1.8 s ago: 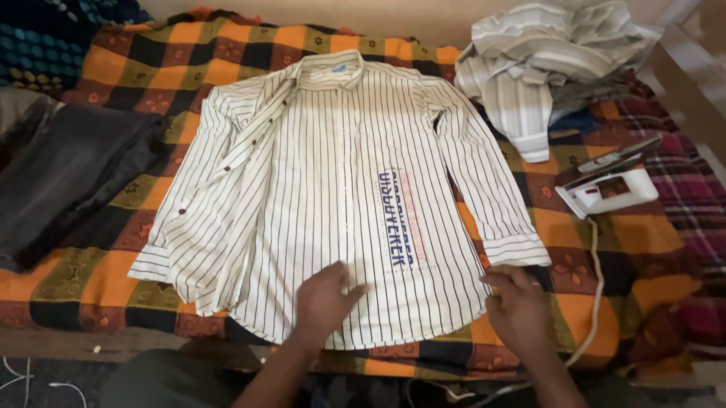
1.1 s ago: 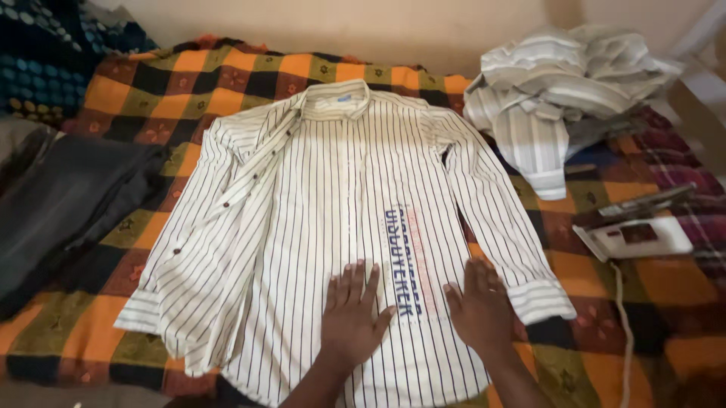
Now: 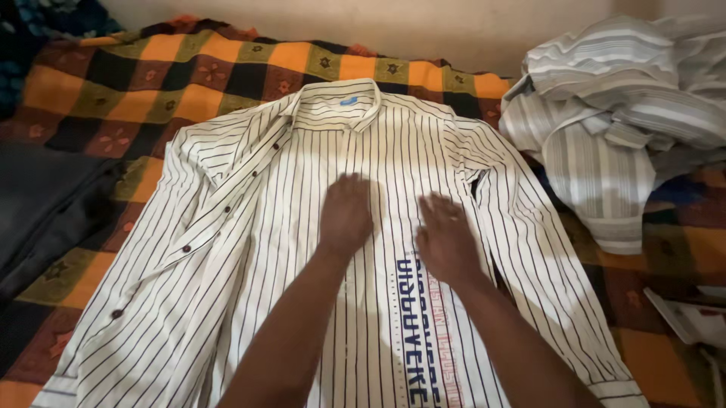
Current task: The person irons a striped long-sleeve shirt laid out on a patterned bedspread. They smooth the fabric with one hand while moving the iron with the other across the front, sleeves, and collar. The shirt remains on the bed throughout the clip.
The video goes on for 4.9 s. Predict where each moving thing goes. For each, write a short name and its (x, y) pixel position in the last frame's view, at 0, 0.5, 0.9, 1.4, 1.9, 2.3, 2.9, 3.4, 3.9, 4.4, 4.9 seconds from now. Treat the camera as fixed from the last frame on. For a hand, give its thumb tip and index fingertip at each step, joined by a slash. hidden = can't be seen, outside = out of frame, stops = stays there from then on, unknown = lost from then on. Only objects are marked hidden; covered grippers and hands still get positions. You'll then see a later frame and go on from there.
left hand: (359, 206)/(362, 183) (383, 197)/(363, 166) (404, 246)/(388, 216) (399, 367)/(367, 319) outside outside outside outside/(395, 405) (400, 383)/(376, 331) (399, 386)/(372, 334) (401, 400)/(376, 345)
right hand: (418, 228)/(423, 199) (419, 211)/(438, 184) (422, 230)/(438, 203) (471, 342)/(500, 308) outside outside outside outside (408, 371)/(420, 325) (392, 311)/(414, 273) outside/(429, 379)

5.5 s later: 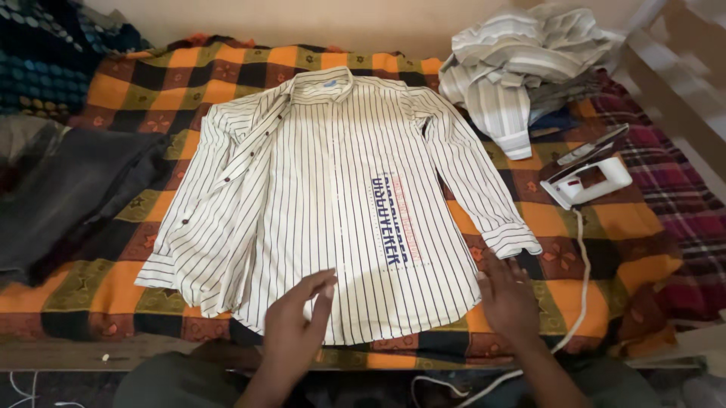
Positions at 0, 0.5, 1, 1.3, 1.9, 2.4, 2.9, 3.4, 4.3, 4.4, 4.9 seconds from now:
white electric iron: (586, 173) (586, 173) (586, 173) (586, 173) (586, 173) (564, 164) (444, 220) (413, 252) (406, 272) (403, 269) (388, 281)
left hand: (328, 293)/(328, 277) (332, 251)/(317, 228) (335, 232)/(307, 207) (319, 216)/(279, 185) (333, 235)/(320, 212) (332, 238)/(324, 216) (327, 244)/(323, 221) (323, 258)/(323, 235) (318, 252)/(315, 230) stops
right hand: (480, 278)/(490, 252) (481, 277)/(489, 255) (480, 275)/(488, 252) (518, 277)/(528, 256) (603, 215)/(618, 201) (570, 146)/(590, 139) (432, 208)/(435, 191) (392, 207)/(406, 219) (398, 232)/(397, 250) (394, 230)/(395, 247) (380, 244)/(379, 257)

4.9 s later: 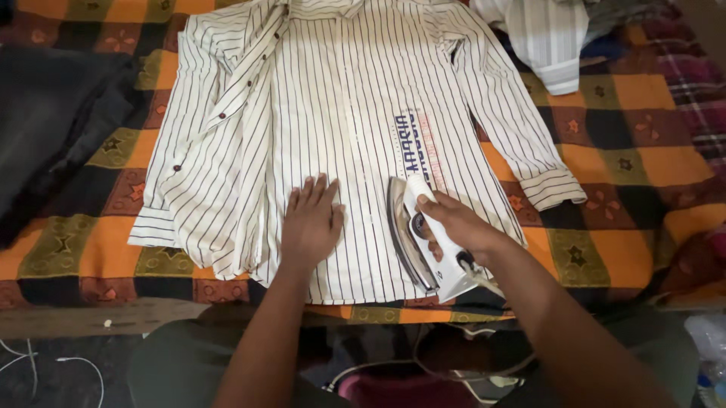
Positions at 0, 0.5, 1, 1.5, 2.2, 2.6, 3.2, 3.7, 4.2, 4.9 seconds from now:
white electric iron: (429, 239) (419, 227) (412, 224) (394, 200) (380, 185) (392, 200) (399, 211) (381, 209) (372, 172) (385, 244)
right hand: (420, 198)/(416, 212) (415, 186)/(410, 202) (403, 182)/(401, 200) (386, 158)/(384, 176) (370, 140)/(370, 157) (379, 159)/(381, 172) (392, 169)/(388, 181) (372, 167)/(375, 185) (363, 127)/(364, 146) (374, 203)/(375, 219)

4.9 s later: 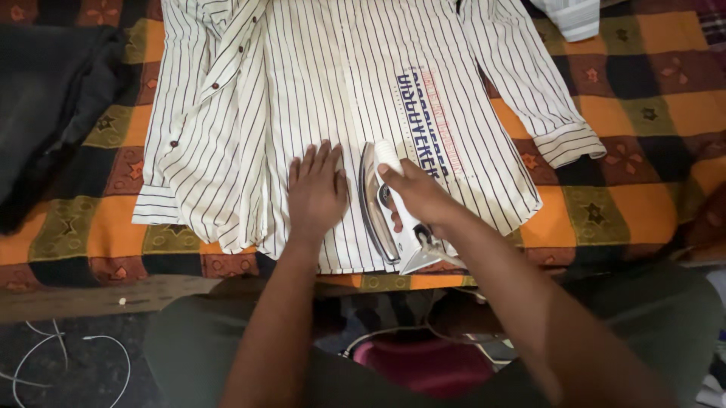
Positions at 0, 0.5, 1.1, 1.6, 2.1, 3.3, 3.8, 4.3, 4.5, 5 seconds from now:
white electric iron: (394, 209) (393, 208) (402, 222) (413, 215) (428, 210) (485, 190) (523, 172) (514, 170) (505, 190) (482, 214)
left hand: (340, 171)/(336, 146) (342, 178)/(339, 151) (342, 179)/(340, 154) (348, 183)/(341, 157) (361, 187)/(355, 159) (380, 199)/(376, 171) (392, 206)/(380, 168) (399, 254)/(382, 168) (389, 255)/(380, 168) (387, 249)/(374, 168)
right hand: (380, 165)/(383, 183) (376, 175)/(386, 186) (381, 193)/(391, 202) (396, 185)/(407, 188) (412, 179)/(424, 186) (470, 153)/(479, 159) (504, 139)/(507, 139) (515, 163)/(506, 144) (508, 189)/(494, 170) (488, 221)/(468, 201)

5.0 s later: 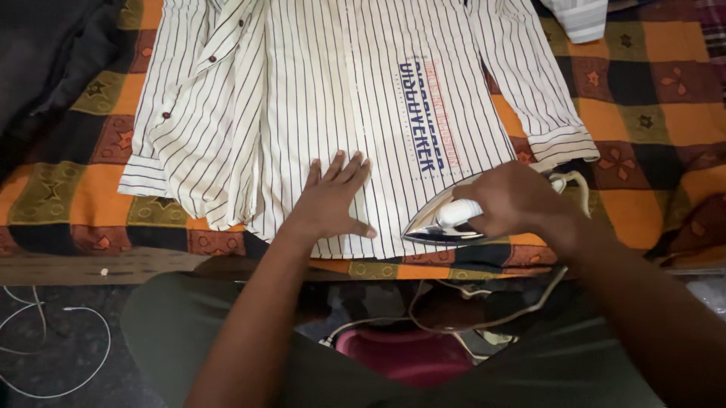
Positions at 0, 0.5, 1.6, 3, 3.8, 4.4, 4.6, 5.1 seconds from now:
white electric iron: (470, 215) (464, 219) (460, 220) (461, 206) (452, 170) (444, 144) (444, 139) (440, 151)
right hand: (475, 223)/(457, 201) (462, 231)/(444, 209) (470, 233)/(457, 215) (454, 208)/(445, 184) (452, 162)/(441, 146) (444, 127)/(436, 116) (439, 121)/(435, 110) (436, 132)/(444, 124)

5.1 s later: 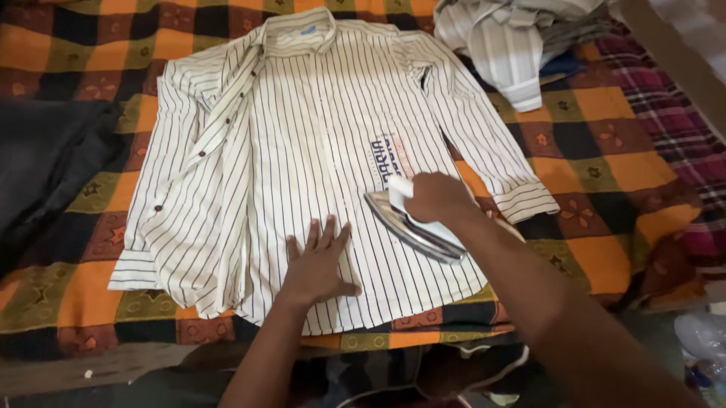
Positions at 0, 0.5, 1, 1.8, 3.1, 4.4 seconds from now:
white electric iron: (417, 219) (444, 265) (430, 238) (410, 196) (366, 154) (401, 265)
left hand: (357, 299)/(345, 225) (365, 252)/(348, 219) (359, 245)/(340, 213) (344, 198)/(336, 173) (332, 191)/(324, 168) (337, 195)/(334, 174)
right hand: (412, 202)/(418, 194) (424, 248)/(421, 231) (414, 211)/(427, 195) (395, 169)/(408, 168) (351, 126)/(360, 126) (383, 235)/(390, 227)

